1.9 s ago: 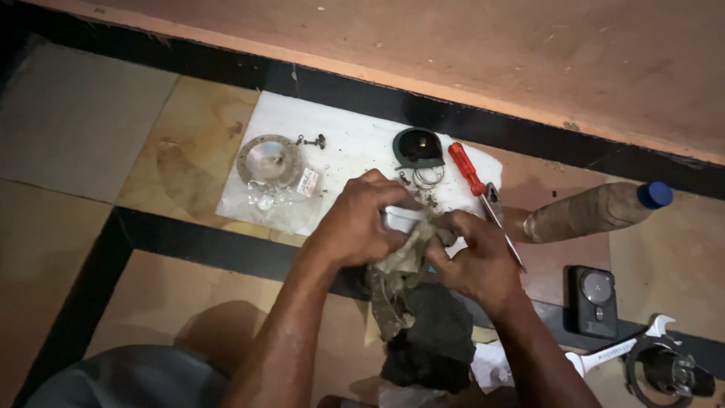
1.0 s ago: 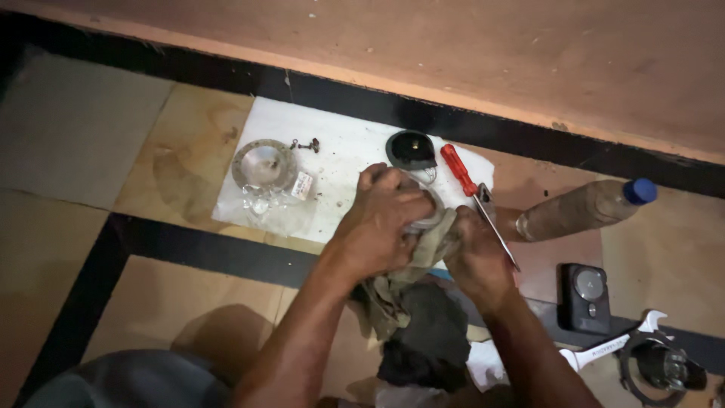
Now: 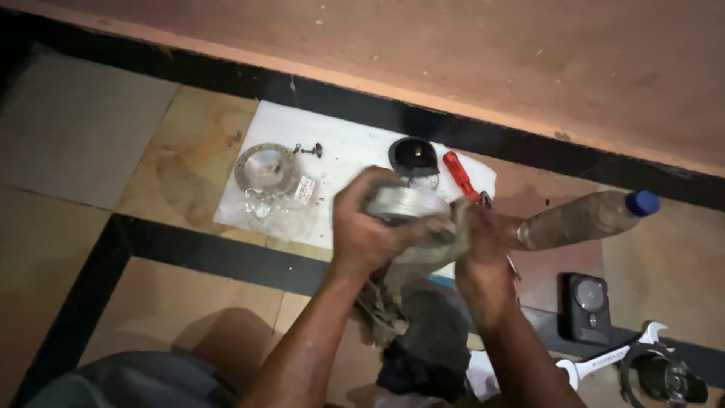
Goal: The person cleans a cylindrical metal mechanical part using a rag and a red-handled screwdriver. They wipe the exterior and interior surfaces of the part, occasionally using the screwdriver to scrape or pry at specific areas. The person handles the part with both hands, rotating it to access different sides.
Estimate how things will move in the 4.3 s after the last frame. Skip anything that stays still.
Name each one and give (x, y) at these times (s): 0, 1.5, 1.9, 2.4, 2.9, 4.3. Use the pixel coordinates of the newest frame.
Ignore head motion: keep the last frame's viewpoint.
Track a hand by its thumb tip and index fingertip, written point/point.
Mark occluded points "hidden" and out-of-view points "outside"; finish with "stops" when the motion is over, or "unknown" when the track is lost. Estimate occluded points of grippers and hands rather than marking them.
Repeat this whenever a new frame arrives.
round silver metal housing: (404, 207) (366, 212) (369, 209) (383, 216) (373, 212) (380, 216)
olive-green rag: (408, 270) (401, 267) (429, 245) (408, 270) (403, 284) (392, 314)
left hand: (431, 213)/(396, 185) (312, 187)/(349, 178) (317, 176)/(343, 176) (380, 183)/(364, 188) (377, 179)/(349, 178) (403, 232)/(371, 194)
right hand: (464, 223)/(455, 206) (416, 253)/(402, 225) (480, 236)/(480, 191) (435, 239)/(443, 221) (416, 256)/(405, 251) (407, 278)/(415, 269)

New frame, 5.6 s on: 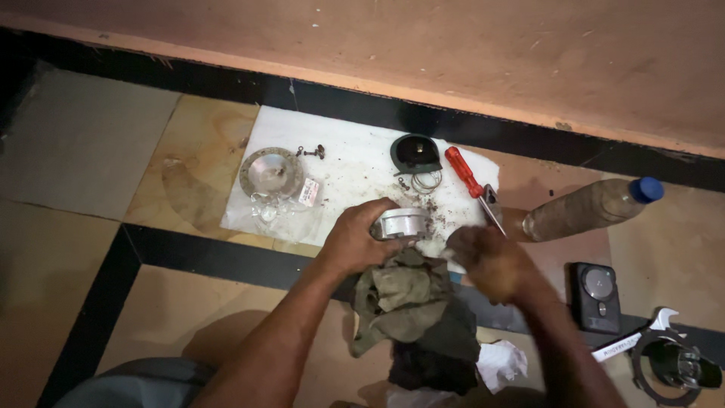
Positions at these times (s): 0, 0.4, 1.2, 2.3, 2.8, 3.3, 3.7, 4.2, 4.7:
brown and blue sandpaper strip: (455, 248) (422, 224) (416, 220) (432, 214) (409, 220) (434, 212) (429, 213) (409, 222) (436, 214)
right hand: (454, 251)/(451, 238) (426, 237)/(416, 216) (423, 237)/(409, 221) (437, 223)/(423, 212) (410, 244)/(399, 236) (436, 220)/(432, 214) (436, 221)/(426, 214) (424, 238)/(411, 233) (437, 219)/(431, 213)

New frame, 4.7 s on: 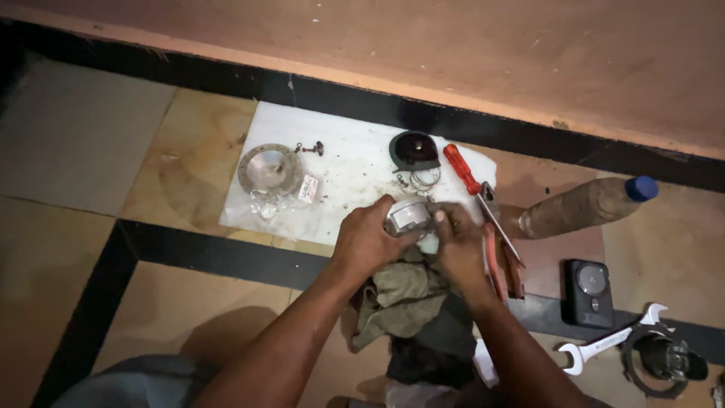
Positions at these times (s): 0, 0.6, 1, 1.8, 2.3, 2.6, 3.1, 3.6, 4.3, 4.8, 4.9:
round silver metal housing: (407, 218) (404, 212) (405, 209) (406, 215) (401, 210) (401, 209) (434, 216) (407, 208) (392, 213) stops
brown and blue sandpaper strip: (435, 211) (409, 218) (408, 217) (436, 211) (410, 211) (442, 213) (476, 202) (464, 210) (421, 206) stops
left hand: (418, 236)/(398, 210) (411, 239)/(398, 211) (413, 248)/(395, 206) (418, 233)/(392, 210) (408, 235)/(396, 202) (412, 232)/(389, 210) (428, 249)/(434, 210) (420, 227)/(410, 200) (404, 234)/(403, 206) stops
right hand: (435, 215)/(429, 209) (411, 239)/(401, 230) (414, 237)/(404, 228) (430, 223)/(424, 213) (409, 236)/(399, 227) (442, 213)/(442, 210) (486, 198)/(460, 205) (465, 206)/(463, 183) (427, 223)/(419, 208) (441, 224)/(425, 203) (440, 221)/(424, 205)

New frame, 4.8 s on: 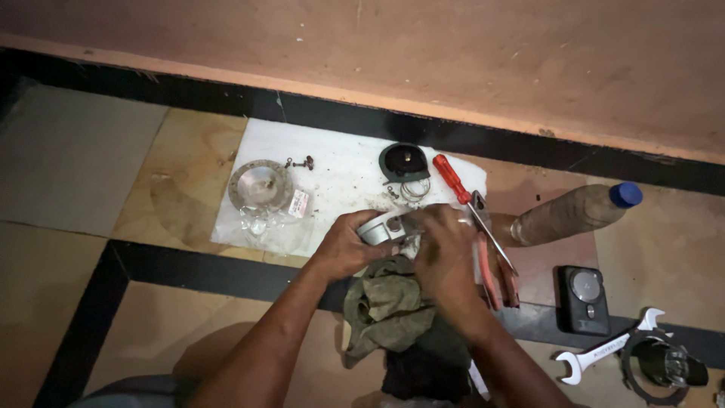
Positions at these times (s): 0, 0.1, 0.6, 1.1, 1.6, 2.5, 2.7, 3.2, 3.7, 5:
round silver metal housing: (384, 228) (387, 226) (386, 228) (391, 229) (388, 227) (392, 227) (386, 227) (383, 224) (385, 225) (399, 243)
brown and blue sandpaper strip: (416, 221) (415, 218) (414, 220) (432, 218) (416, 215) (419, 215) (406, 216) (404, 228) (405, 230) (433, 218)
left hand: (399, 251)/(396, 223) (398, 250)/(396, 222) (396, 253)/(397, 226) (398, 252)/(398, 220) (397, 253)/(395, 224) (400, 251)/(398, 223) (398, 252)/(398, 225) (396, 245)/(393, 224) (397, 246)/(393, 222) (397, 222)/(408, 215)
right hand: (430, 237)/(413, 215) (429, 233)/(413, 218) (431, 240)/(415, 215) (438, 224)/(426, 209) (431, 233)/(415, 208) (431, 229)/(411, 207) (424, 236)/(406, 212) (431, 232)/(411, 215) (431, 234)/(410, 214) (426, 224)/(432, 208)

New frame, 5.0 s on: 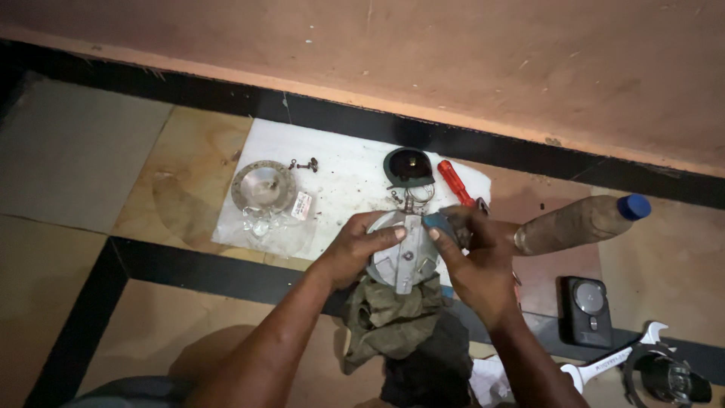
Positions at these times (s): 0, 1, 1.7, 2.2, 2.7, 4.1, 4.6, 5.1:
round silver metal housing: (402, 248) (378, 232) (387, 239) (417, 257) (393, 246) (398, 259) (386, 221) (383, 203)
brown and blue sandpaper strip: (437, 224) (420, 239) (421, 227) (434, 218) (411, 237) (435, 234) (419, 237) (420, 230)
left hand: (401, 228)/(412, 221) (374, 213)/(390, 207) (383, 217)/(396, 214) (402, 211)/(421, 223) (381, 208)/(407, 228) (385, 213)/(399, 234) (371, 197)/(389, 197) (364, 202)/(385, 186)
right hand: (431, 230)/(437, 215) (422, 246)/(419, 241) (426, 238)/(425, 232) (433, 231)/(439, 219) (414, 244)/(416, 236) (428, 223)/(435, 228) (425, 231)/(433, 223) (419, 231)/(420, 222)

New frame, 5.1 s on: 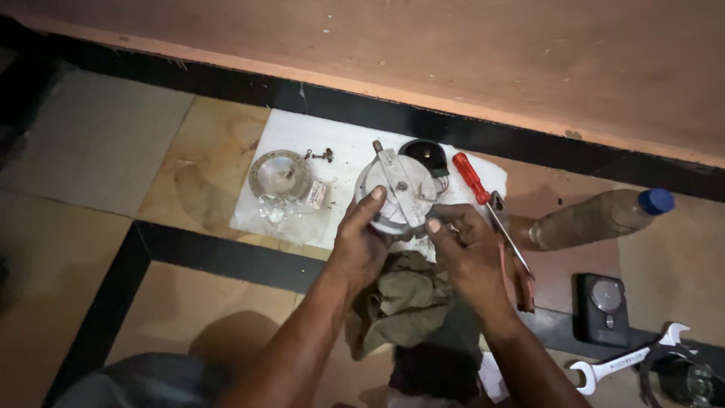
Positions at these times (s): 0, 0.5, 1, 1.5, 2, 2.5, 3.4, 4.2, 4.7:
round silver metal housing: (395, 194) (381, 195) (411, 219) (396, 201) (405, 200) (398, 193) (399, 196) (409, 207) (403, 200)
brown and blue sandpaper strip: (432, 222) (427, 247) (433, 231) (422, 230) (475, 208) (442, 220) (447, 220) (438, 225) (487, 227)
left hand: (376, 192)/(398, 178) (361, 199)/(378, 167) (408, 225)/(409, 185) (385, 201)/(405, 176) (372, 180)/(413, 164) (358, 174)/(400, 158) (359, 177)/(400, 158) (373, 173)/(424, 180) (363, 170)/(414, 164)
right hand: (430, 223)/(432, 213) (428, 231)/(437, 230) (433, 231)/(444, 230) (421, 234)/(432, 232) (481, 204)/(481, 200) (447, 222)/(452, 219) (450, 224)/(456, 222) (437, 245)/(440, 224) (501, 202)/(476, 205)

